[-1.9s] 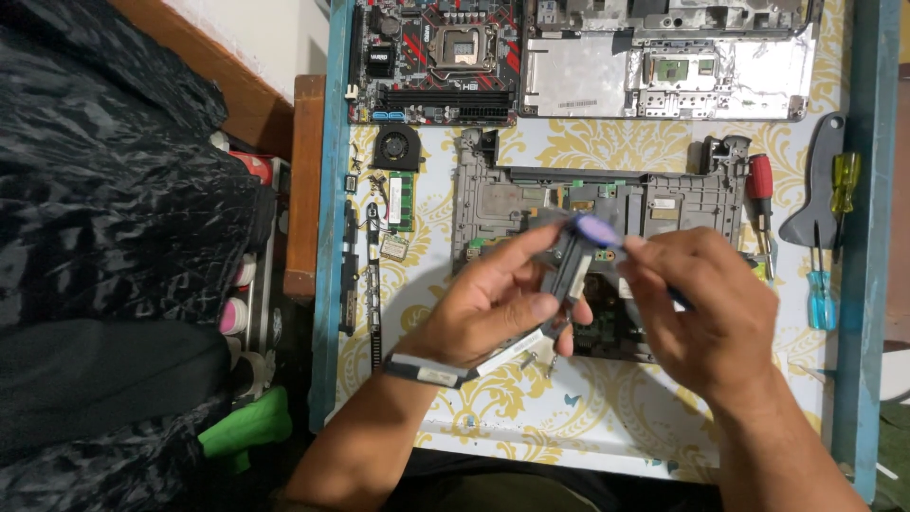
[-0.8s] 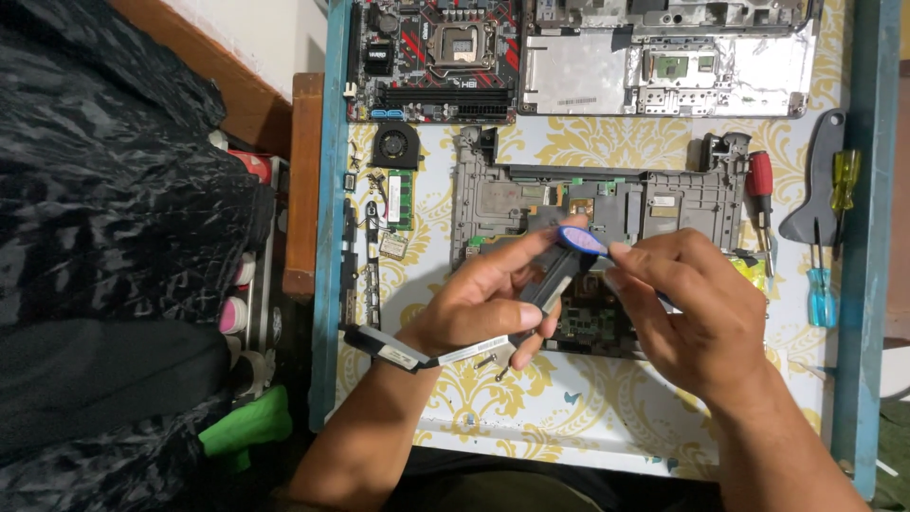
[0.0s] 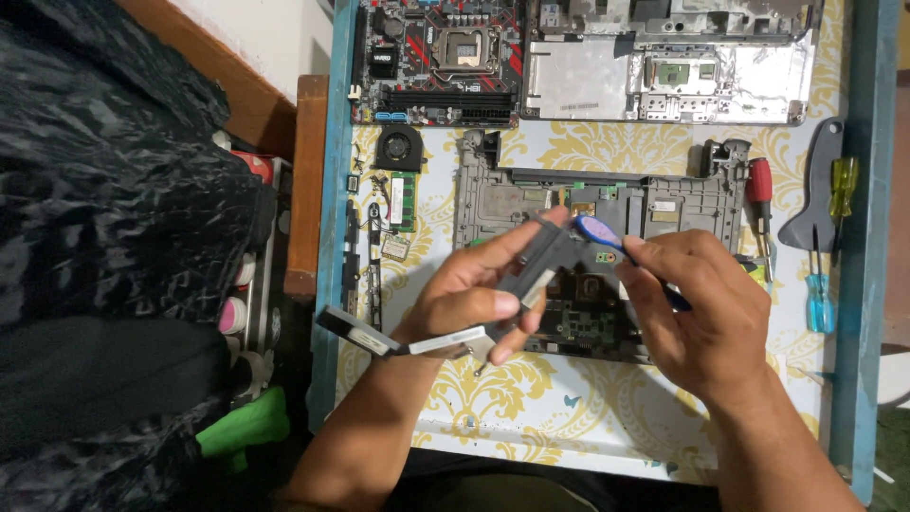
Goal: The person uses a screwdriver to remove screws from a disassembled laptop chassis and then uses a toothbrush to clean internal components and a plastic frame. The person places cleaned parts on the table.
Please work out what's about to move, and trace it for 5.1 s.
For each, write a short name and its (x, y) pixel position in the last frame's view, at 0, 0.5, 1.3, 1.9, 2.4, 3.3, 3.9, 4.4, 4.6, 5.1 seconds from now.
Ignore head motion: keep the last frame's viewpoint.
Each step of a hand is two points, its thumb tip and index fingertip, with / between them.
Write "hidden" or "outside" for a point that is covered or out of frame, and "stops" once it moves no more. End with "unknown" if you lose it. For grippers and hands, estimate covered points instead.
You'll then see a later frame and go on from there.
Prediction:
blue toothbrush: (621, 246) (607, 254) (571, 276) (568, 275) (547, 289) (546, 288) (540, 296) (551, 280) (536, 295) (531, 294)
black laptop heatsink with bent heat pipe: (505, 313) (504, 299) (503, 295) (516, 304) (498, 281) (495, 269) (487, 258) (505, 266) (498, 261) (493, 258)
left hand: (513, 304)/(551, 216) (511, 278)/(555, 231) (514, 258)/(550, 232) (508, 242)/(570, 243) (491, 231)/(532, 197) (476, 218)/(511, 189) (459, 218)/(466, 171) (485, 232)/(486, 181) (481, 227)/(475, 173) (474, 225)/(462, 171)
right hand: (628, 269)/(633, 246) (615, 275)/(623, 258) (578, 299)/(588, 290) (580, 294)/(578, 275) (566, 311)/(557, 289) (563, 308)/(557, 289) (556, 322)/(546, 298) (566, 300)/(564, 285) (558, 320)/(545, 293) (550, 316)/(540, 293)

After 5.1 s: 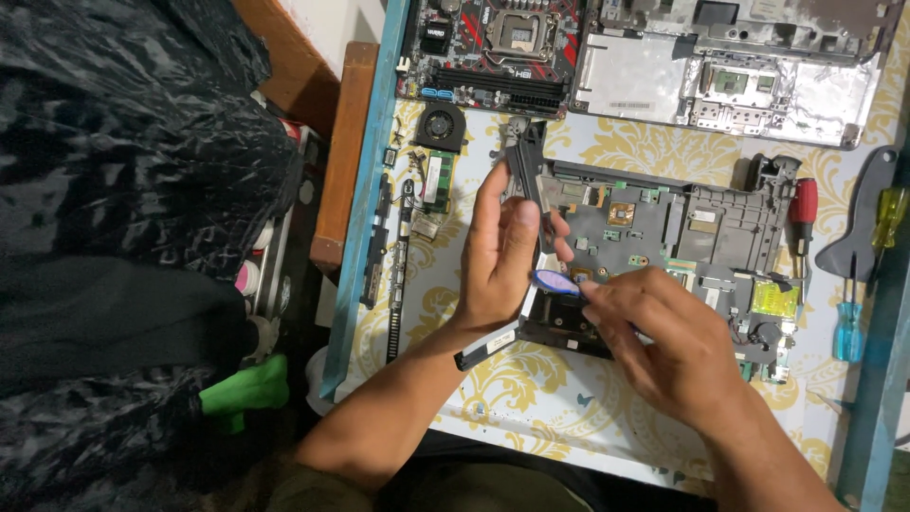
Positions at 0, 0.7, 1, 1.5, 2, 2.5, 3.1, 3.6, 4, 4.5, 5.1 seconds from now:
blue toothbrush: (577, 290) (580, 307) (586, 288) (573, 306) (564, 330) (562, 337) (557, 331) (562, 338) (555, 349) (568, 371) (551, 335)
black laptop heatsink with bent heat pipe: (542, 249) (544, 273) (545, 276) (536, 242) (522, 238) (519, 239) (494, 242) (516, 235) (551, 246) (533, 233) (542, 240)
left hand: (529, 213)/(519, 157) (567, 233)/(566, 175) (564, 235)/(577, 195) (512, 200)/(529, 169) (512, 198)/(517, 173) (512, 197)/(514, 167) (473, 188)/(505, 161) (544, 214)/(557, 174) (578, 242)/(573, 203) (559, 228)/(560, 218) (570, 237)/(568, 204)
right hand: (594, 314)/(588, 289) (598, 336)/(586, 306) (606, 316)/(600, 291) (590, 337)/(579, 305) (573, 356)/(556, 315) (577, 360)/(555, 326) (574, 361)/(559, 325) (592, 361)/(564, 333) (596, 365)/(558, 345) (600, 385)/(563, 368) (592, 352)/(554, 333)

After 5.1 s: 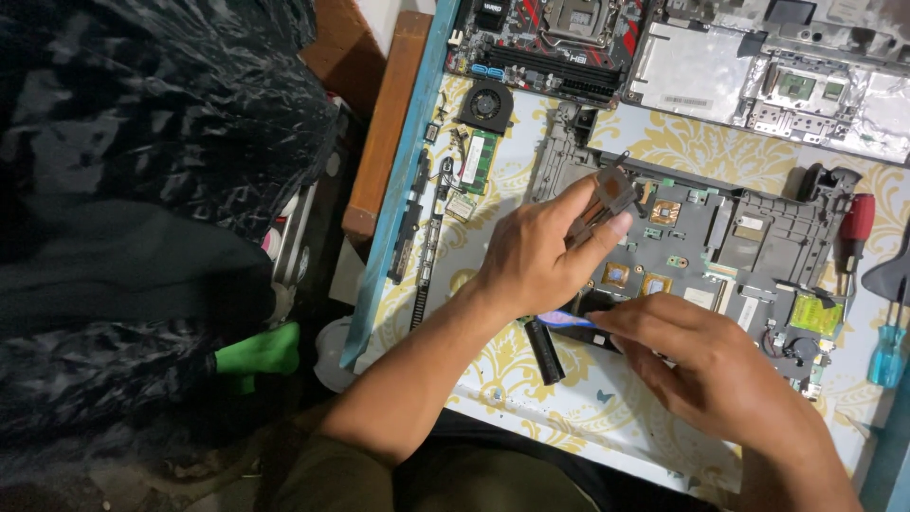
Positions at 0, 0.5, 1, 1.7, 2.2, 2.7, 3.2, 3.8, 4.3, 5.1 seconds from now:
blue toothbrush: (586, 323) (580, 342) (579, 340) (587, 399) (581, 360) (544, 338) (563, 313) (587, 317) (545, 347) (631, 323)
black laptop heatsink with bent heat pipe: (589, 225) (608, 249) (606, 241) (569, 206) (529, 232) (519, 224) (515, 220) (529, 217) (523, 220) (563, 230)
left hand: (622, 222)/(619, 191) (642, 258)/(622, 233) (641, 253)/(631, 235) (603, 202)/(611, 176) (475, 161)/(537, 138) (456, 160)/(526, 151) (464, 147)/(517, 152) (499, 144)/(535, 174) (495, 144)/(529, 176) (547, 167)/(559, 189)
right hand: (627, 343)/(591, 320) (620, 364)/(585, 343) (619, 360)/(581, 339) (625, 407)/(591, 399) (611, 371)/(596, 352) (565, 360)/(556, 344) (583, 339)/(573, 324) (589, 337)/(597, 317) (570, 362)/(553, 346) (586, 349)/(596, 314)

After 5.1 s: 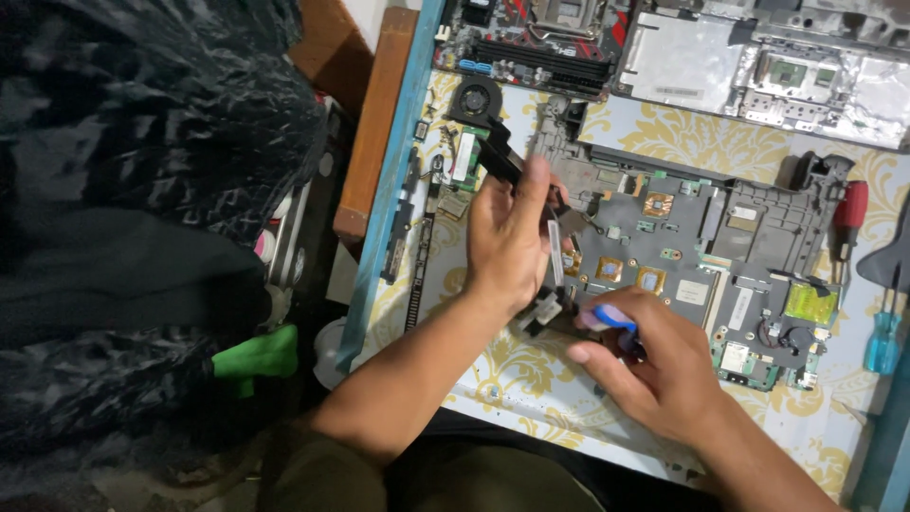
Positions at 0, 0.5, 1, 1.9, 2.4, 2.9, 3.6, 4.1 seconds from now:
blue toothbrush: (623, 324) (709, 298) (726, 272) (698, 281) (699, 280) (694, 277) (692, 300) (706, 281)
black laptop heatsink with bent heat pipe: (552, 230) (648, 203) (669, 176) (660, 180) (661, 181) (657, 186) (694, 208) (687, 211)
left hand: (534, 168)/(548, 189) (643, 253)/(637, 215) (636, 263)/(646, 250) (633, 260)/(643, 249) (638, 263)/(647, 252) (630, 257)/(639, 248) (642, 268)/(648, 271) (641, 264)/(645, 270)
right hand: (577, 351)/(587, 316) (649, 301)/(662, 280) (728, 294)/(685, 255) (692, 299)/(656, 304) (687, 289)/(659, 306) (684, 292)/(663, 290) (695, 313)/(678, 284) (713, 301)/(694, 277)

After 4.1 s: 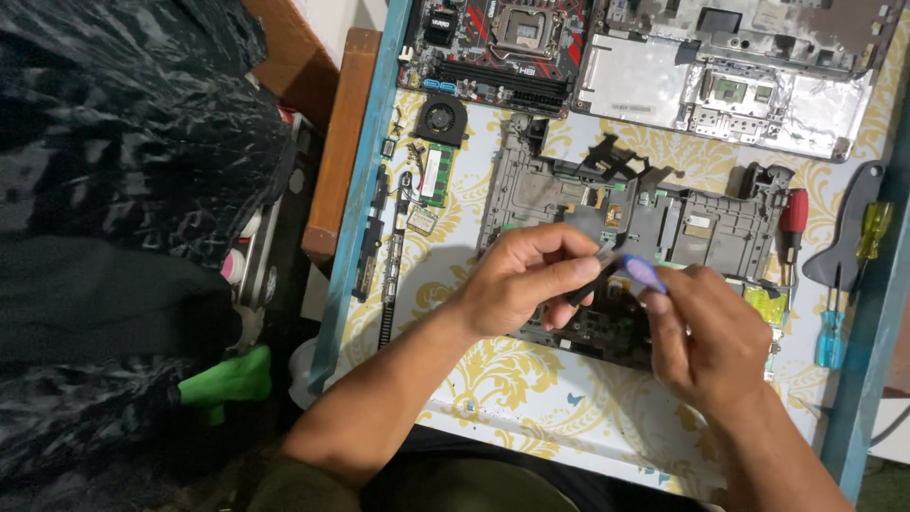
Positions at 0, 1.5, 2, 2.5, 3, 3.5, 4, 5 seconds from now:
blue toothbrush: (653, 282) (688, 306) (670, 298) (662, 301) (663, 313) (675, 314) (694, 312) (670, 324)
black laptop heatsink with bent heat pipe: (630, 216) (642, 231) (604, 215) (592, 174) (545, 178) (412, 251) (385, 278) (374, 273)
left hand: (591, 267)/(596, 273) (595, 312)/(600, 308) (594, 286)/(603, 268) (594, 271)/(594, 238) (473, 274)/(492, 252) (315, 315)/(325, 328) (312, 337)/(299, 357) (307, 326)/(306, 348)
right hand: (658, 300)/(642, 278) (691, 318)/(667, 297) (672, 307)/(654, 280) (656, 307)/(641, 291) (664, 331)/(650, 312) (673, 323)/(662, 316) (667, 323)/(665, 319) (666, 334)/(643, 322)

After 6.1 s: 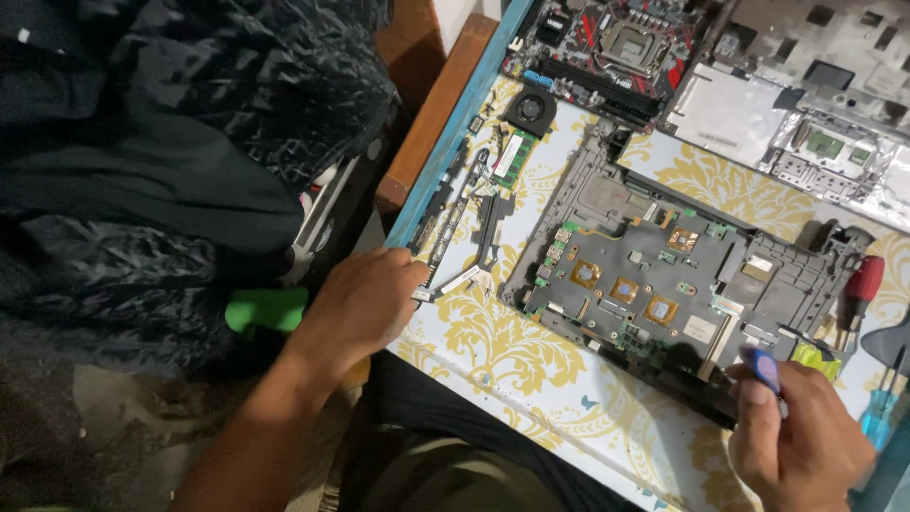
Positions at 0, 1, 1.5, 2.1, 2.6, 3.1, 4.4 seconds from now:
blue toothbrush: (768, 375) (723, 339) (732, 335) (858, 305) (876, 322) (902, 320) outside
laptop motherboard with black film: (663, 292) (663, 292) (663, 292) (663, 292) (680, 283) (693, 275) (727, 309)
left hand: (393, 288)/(390, 302) (603, 208)/(594, 207) (597, 202)/(584, 208) (594, 213)/(577, 211) (597, 218)/(576, 210) (599, 208)/(593, 201) (612, 251)/(660, 255)
right hand: (762, 382)/(746, 369) (727, 372)/(731, 336) (753, 371)/(741, 332) (865, 339)/(867, 305) (849, 342)/(882, 327) (866, 336)/(882, 337) outside

